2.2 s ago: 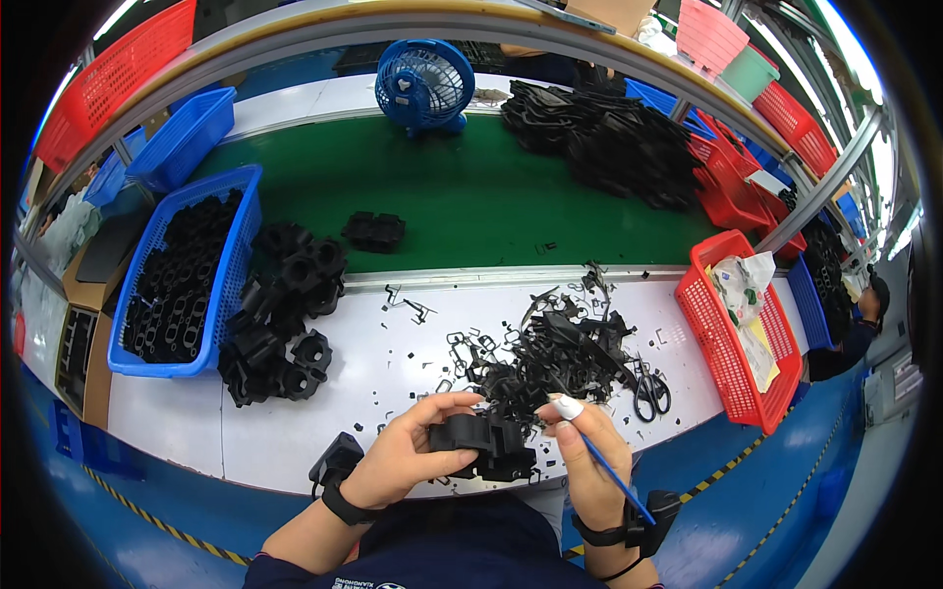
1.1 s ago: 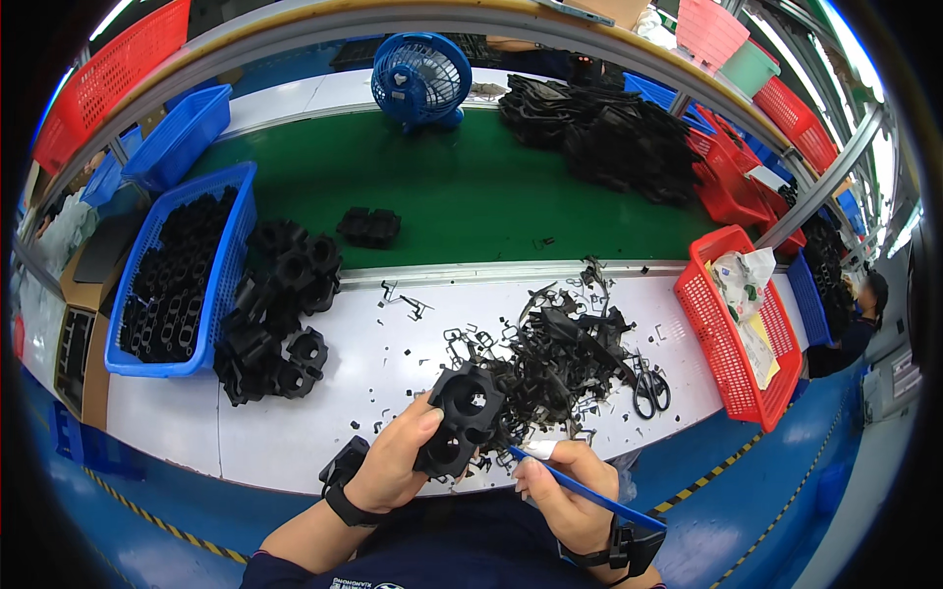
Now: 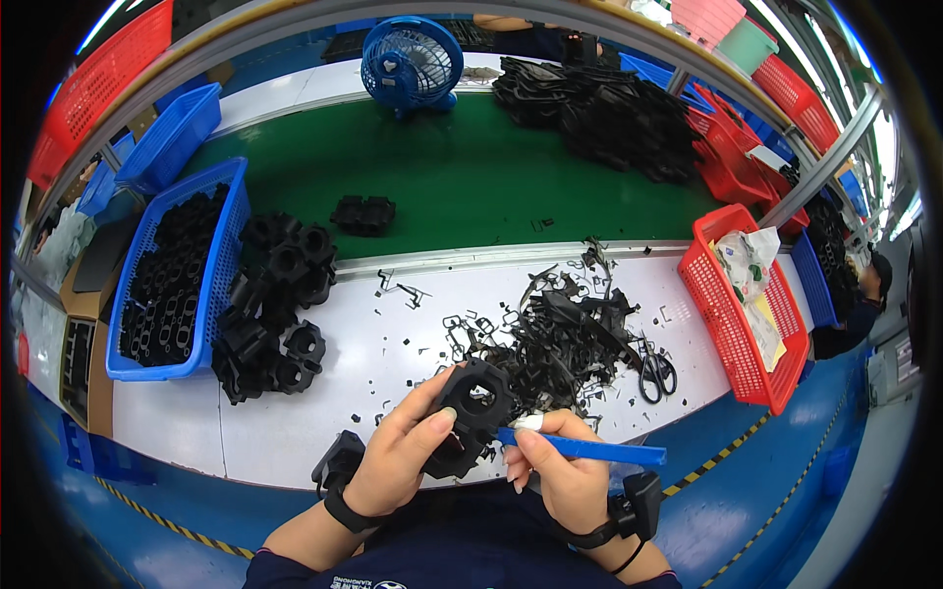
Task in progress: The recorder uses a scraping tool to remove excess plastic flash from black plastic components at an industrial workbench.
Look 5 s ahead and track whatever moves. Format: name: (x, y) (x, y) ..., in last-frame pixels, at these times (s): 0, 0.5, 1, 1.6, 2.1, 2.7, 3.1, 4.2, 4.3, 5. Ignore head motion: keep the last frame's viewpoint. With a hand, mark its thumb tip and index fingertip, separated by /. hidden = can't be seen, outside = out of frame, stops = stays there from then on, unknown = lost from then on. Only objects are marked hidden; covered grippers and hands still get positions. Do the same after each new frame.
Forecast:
blue scraping tool: (581, 448) (548, 431) (636, 407) (610, 420) (636, 407) (580, 461) (525, 493) (560, 469) (562, 470) (525, 502)
black two-hole plastic component: (466, 418) (467, 410) (479, 405) (434, 382) (432, 399) (458, 417) (458, 408) (463, 402) (464, 402) (445, 394)
left hand: (450, 416)/(458, 372) (441, 397)/(487, 407) (456, 394)/(486, 379) (403, 378)/(460, 370) (397, 375)/(462, 368) (421, 393)/(466, 395) (428, 387)/(466, 382) (428, 378)/(471, 371) (429, 378)/(471, 370) (421, 374)/(453, 367)
right hand: (521, 438)/(517, 434) (540, 423)/(527, 427) (627, 391)/(606, 374) (577, 398)/(564, 374) (621, 389)/(572, 386) (509, 453)/(511, 429) (505, 422)/(506, 397) (487, 470)/(482, 446) (490, 469)/(484, 446) (513, 420)/(511, 398)

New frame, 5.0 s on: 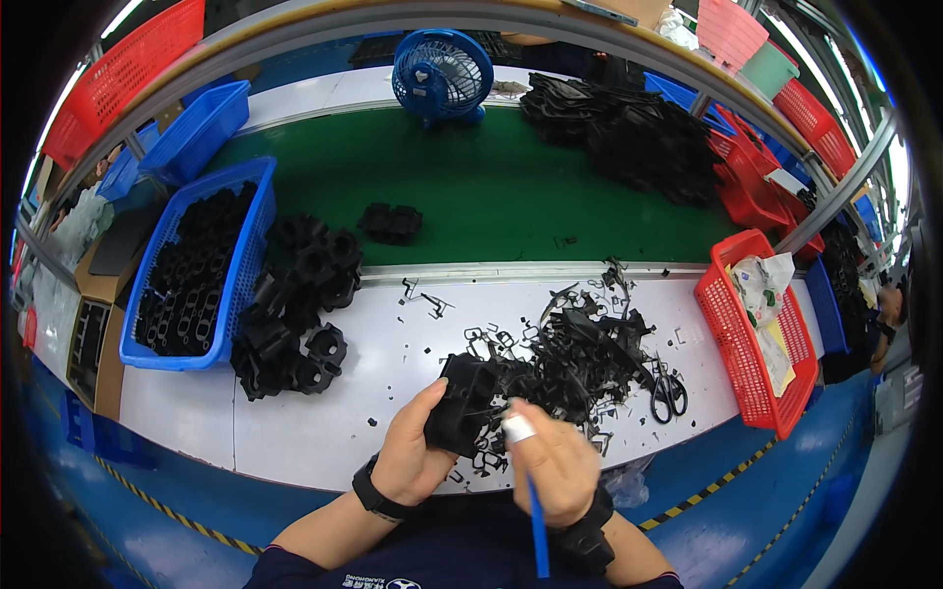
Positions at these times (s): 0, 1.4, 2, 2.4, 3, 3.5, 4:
blue scraping tool: (535, 512) (580, 368) (579, 363) (605, 368) hidden hidden hidden
black two-hole plastic component: (463, 403) (135, 297) (143, 257) (161, 219) (168, 218) stops
left hand: (441, 383)/(472, 377) (118, 296)/(127, 279) (135, 250)/(135, 240) (165, 223)/(156, 212) (164, 217)/(161, 210) (174, 227)/(163, 202) (176, 230)/(162, 217)
right hand: (528, 432)/(528, 411) (565, 383)/(565, 380) (567, 376)/(564, 370) (595, 385)/(592, 396) (630, 404)/(632, 432) (619, 412)/(617, 409) (611, 409)/(609, 435)

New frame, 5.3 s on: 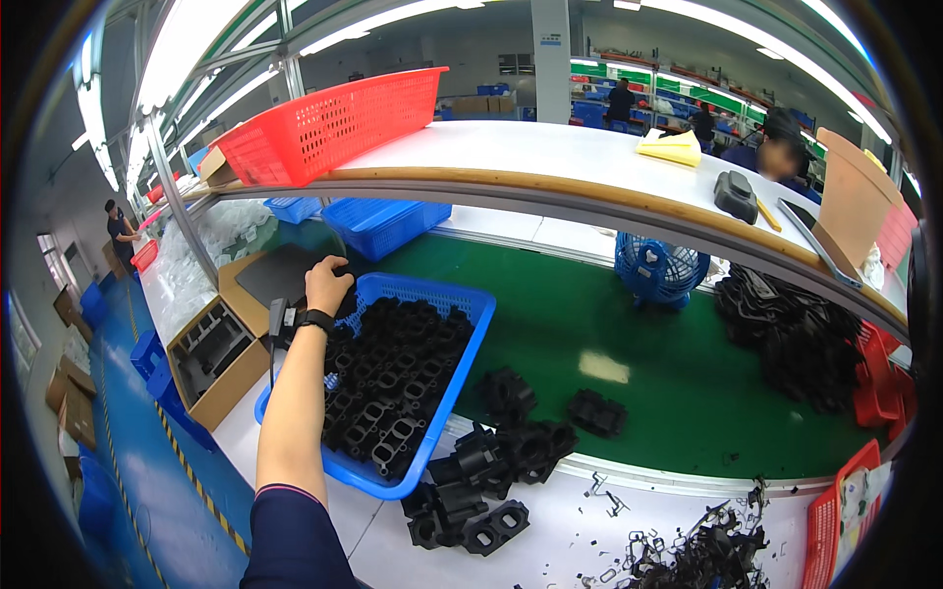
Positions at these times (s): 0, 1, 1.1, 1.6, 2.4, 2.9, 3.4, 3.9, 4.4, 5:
black two-hole plastic component: (343, 290) (354, 282) (356, 285) (360, 288) (356, 296) (359, 297) (359, 296) (360, 294) stops
left hand: (348, 275)/(343, 262) (362, 293)/(342, 258) (363, 296)/(348, 261) (364, 301)/(350, 276) (347, 308)/(341, 289) (348, 308)/(356, 285) (354, 327)/(363, 298) (356, 327)/(367, 295) (358, 323)/(367, 301) (363, 324)/(370, 304)

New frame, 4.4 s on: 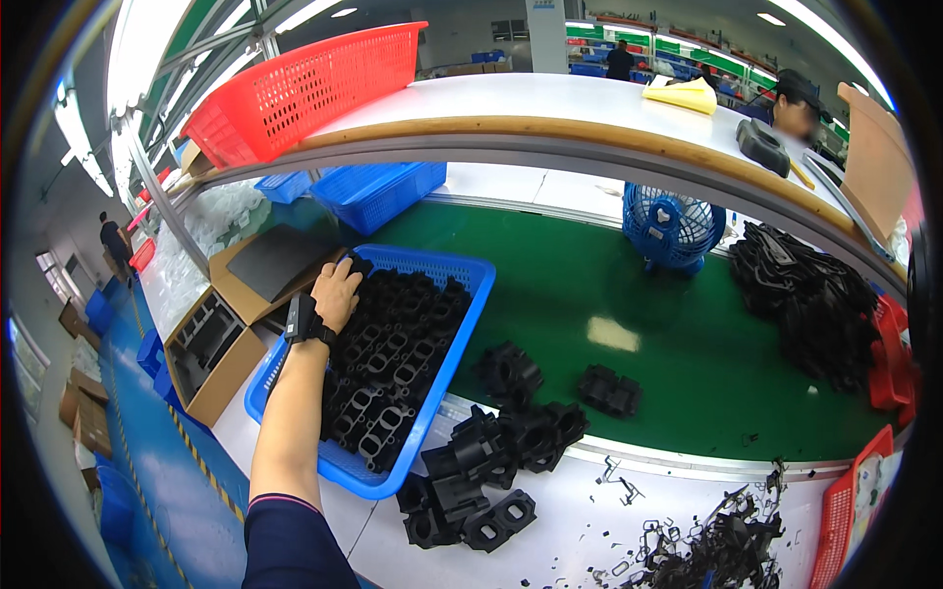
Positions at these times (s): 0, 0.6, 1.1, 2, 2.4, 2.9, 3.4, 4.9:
blue scraping tool: hidden (708, 581) (706, 580) (726, 572) (723, 576) (732, 588) (730, 587) outside
black two-hole plastic component: hidden hidden hidden hidden hidden hidden (546, 460) outside
left hand: (352, 300)/(360, 276) (357, 300)/(363, 279) (355, 299)/(366, 264) (312, 302)/(318, 297) (335, 324)/(338, 312) (374, 382)/(379, 362) (590, 584)/(607, 575) outside/(653, 582)
right hand: outside outside outside outside outside outside outside outside/(703, 588)

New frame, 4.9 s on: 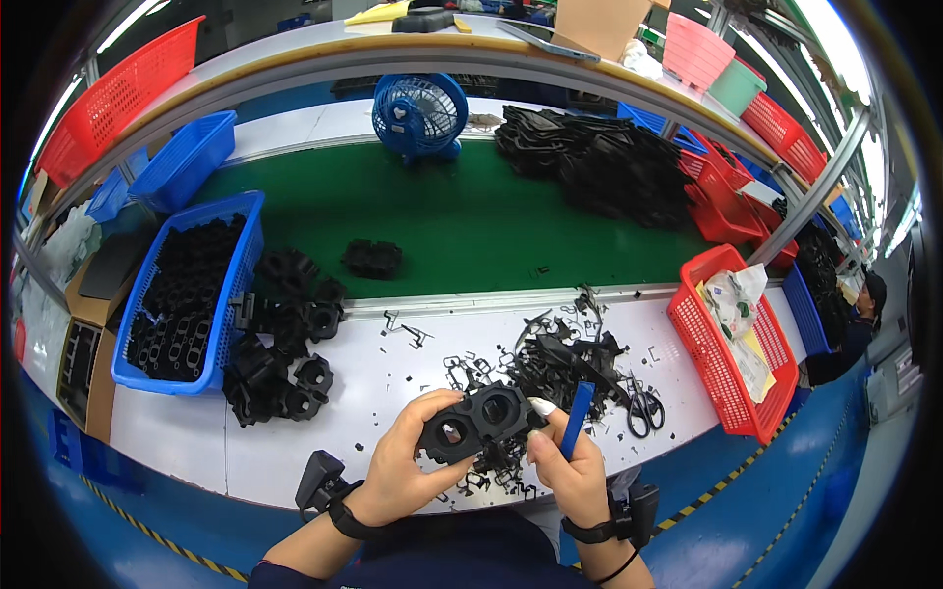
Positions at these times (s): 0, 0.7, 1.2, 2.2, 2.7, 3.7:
blue scraping tool: (575, 421) (574, 426) (602, 475) (547, 542) (535, 528) (607, 484)
black two-hole plastic component: (477, 421) (474, 439) (472, 430) (481, 442) (481, 428) (464, 434)
left hand: (467, 458)/(455, 402) (466, 462)/(464, 417) (466, 469)/(460, 413) (472, 493)/(457, 468) (473, 486)/(452, 456) (459, 489)/(431, 456)
right hand: (536, 439)/(536, 409) (530, 450)/(531, 425) (602, 461)/(546, 442) (507, 500)/(504, 485) (508, 495)/(500, 479) (568, 455)/(558, 428)

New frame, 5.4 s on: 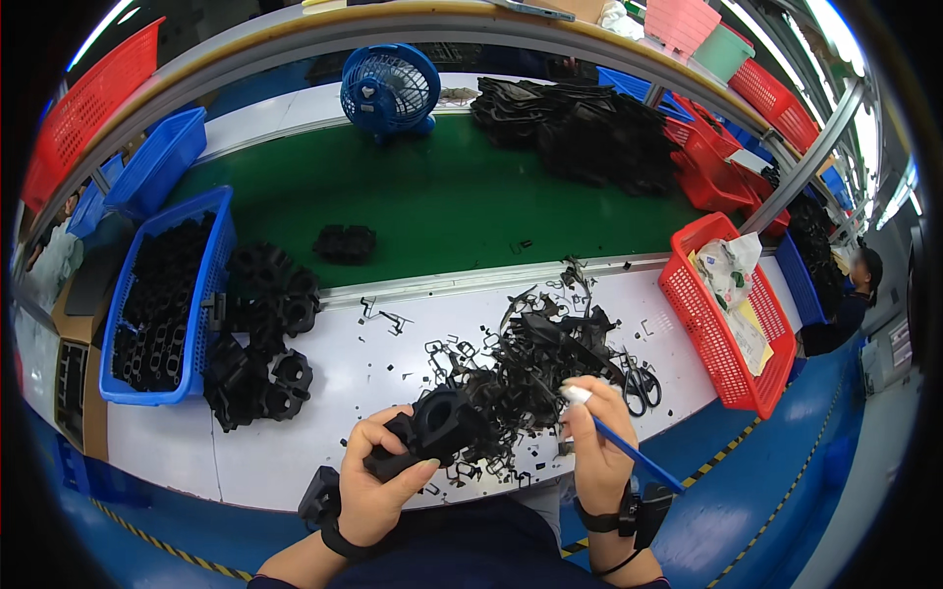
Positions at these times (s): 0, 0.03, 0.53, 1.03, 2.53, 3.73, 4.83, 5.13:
blue scraping tool: (626, 448) (627, 449) (587, 475) (557, 524) (528, 538) (589, 492) (551, 531) (639, 448)
black two-hole plastic component: (424, 433) (424, 433) (451, 404) (445, 398) (445, 414) (470, 452) stops
left hand: (434, 466)/(400, 448) (435, 467)/(398, 449) (428, 446)/(432, 424) (453, 469)/(445, 429) (446, 465)/(461, 442) (466, 480)/(466, 459) (473, 465)/(486, 458) (467, 464)/(473, 459)
right hand: (573, 406)/(572, 390) (564, 417)/(561, 403) (525, 450)/(528, 431) (491, 485)/(495, 472) (495, 492)/(496, 478) (513, 468)/(506, 444) (500, 463)/(490, 444) (597, 380)/(595, 357)

